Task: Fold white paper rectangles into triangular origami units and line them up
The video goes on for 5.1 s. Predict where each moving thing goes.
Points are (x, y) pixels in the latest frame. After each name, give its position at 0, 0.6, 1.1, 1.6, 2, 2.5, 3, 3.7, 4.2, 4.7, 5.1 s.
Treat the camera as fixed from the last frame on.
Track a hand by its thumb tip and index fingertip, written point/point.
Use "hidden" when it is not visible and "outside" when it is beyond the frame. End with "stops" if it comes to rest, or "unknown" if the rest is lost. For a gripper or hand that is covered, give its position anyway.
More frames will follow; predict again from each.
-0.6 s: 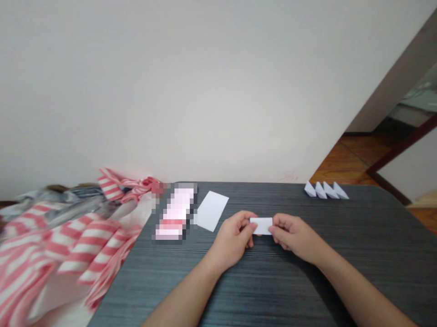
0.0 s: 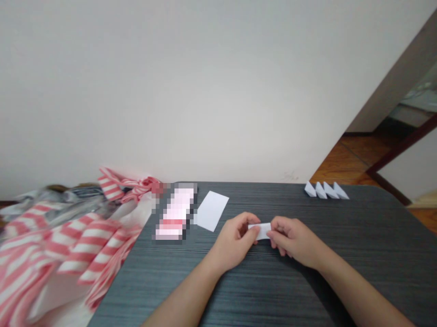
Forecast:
folded white paper: (261, 231) (260, 238) (258, 245) (259, 240) (260, 237) (262, 234) (257, 249) (260, 240) (262, 235) (263, 244) (259, 240)
left hand: (260, 229)/(261, 228) (262, 228)/(263, 238) (262, 229)/(263, 242) (260, 228)/(262, 241) (258, 228)/(262, 240) (257, 227)/(261, 238) (261, 230)/(261, 243) (258, 229)/(259, 241) (256, 227)/(260, 237) (261, 232)/(261, 244) (257, 226)/(256, 238)

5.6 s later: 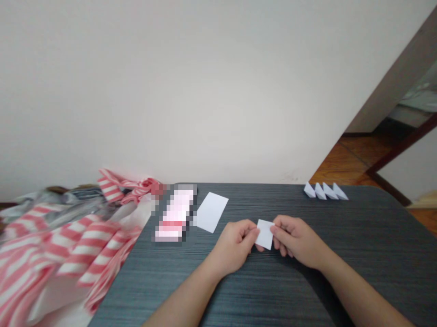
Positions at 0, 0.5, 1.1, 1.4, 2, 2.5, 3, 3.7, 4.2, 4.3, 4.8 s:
left hand: (260, 230)/(261, 244) (259, 230)/(261, 241) (259, 229)/(258, 243) (260, 232)/(255, 248) (261, 236)/(262, 253) (260, 227)/(256, 240) (258, 223)/(259, 233) (259, 224)/(261, 234) (259, 228)/(260, 232) (259, 228)/(260, 232) (263, 231)/(263, 236)
right hand: (268, 228)/(275, 241) (268, 229)/(275, 242) (267, 232)/(267, 238) (268, 233)/(271, 244) (269, 228)/(272, 238) (272, 236)/(281, 248) (272, 236)/(276, 242) (270, 240)/(268, 241) (272, 230)/(273, 236) stops

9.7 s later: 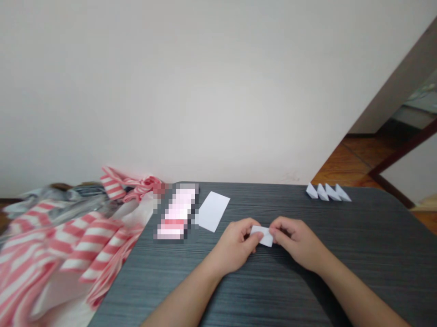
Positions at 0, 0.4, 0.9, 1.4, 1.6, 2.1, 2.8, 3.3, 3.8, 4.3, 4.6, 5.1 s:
left hand: (263, 235)/(263, 239) (263, 235)/(264, 241) (266, 238)/(265, 245) (268, 239)/(266, 247) (266, 239)/(267, 248) (265, 237)/(266, 247) (263, 234)/(264, 249) (262, 234)/(263, 251) (262, 234)/(263, 250) (260, 235)/(261, 249) (262, 232)/(264, 239) (263, 234)/(262, 244)

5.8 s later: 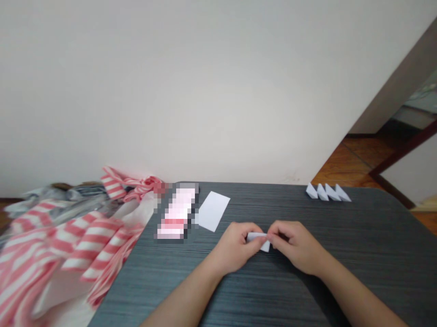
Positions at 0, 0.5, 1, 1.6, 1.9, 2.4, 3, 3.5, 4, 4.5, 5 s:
folded white paper: (259, 239) (259, 239) (263, 236) (264, 233) (267, 223) (262, 230) (262, 235) stops
left hand: (264, 240)/(264, 247) (263, 238)/(262, 246) (263, 237)/(263, 246) (263, 234)/(262, 250) (258, 224)/(258, 233) (263, 231)/(262, 238) stops
right hand: (268, 237)/(271, 247) (269, 236)/(270, 245) (273, 231)/(276, 241) (273, 231)/(271, 237) (279, 227)/(272, 226) (273, 234)/(267, 219) (272, 234)/(262, 233) (271, 238)/(261, 241) (271, 239)/(261, 238) (273, 233)/(272, 243) (273, 232)/(275, 244)

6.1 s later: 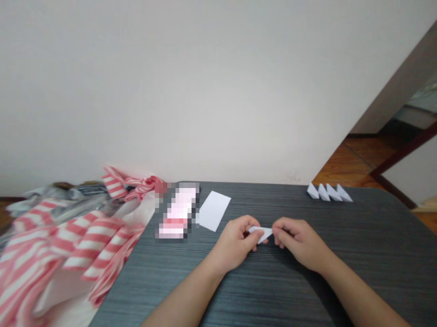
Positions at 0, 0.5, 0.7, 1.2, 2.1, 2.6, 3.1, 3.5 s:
left hand: (265, 232)/(261, 235) (263, 232)/(261, 236) (263, 232)/(261, 235) (263, 232)/(261, 236) (265, 232)/(261, 236) (265, 233)/(263, 237) (267, 233)/(264, 237) (265, 234)/(267, 243)

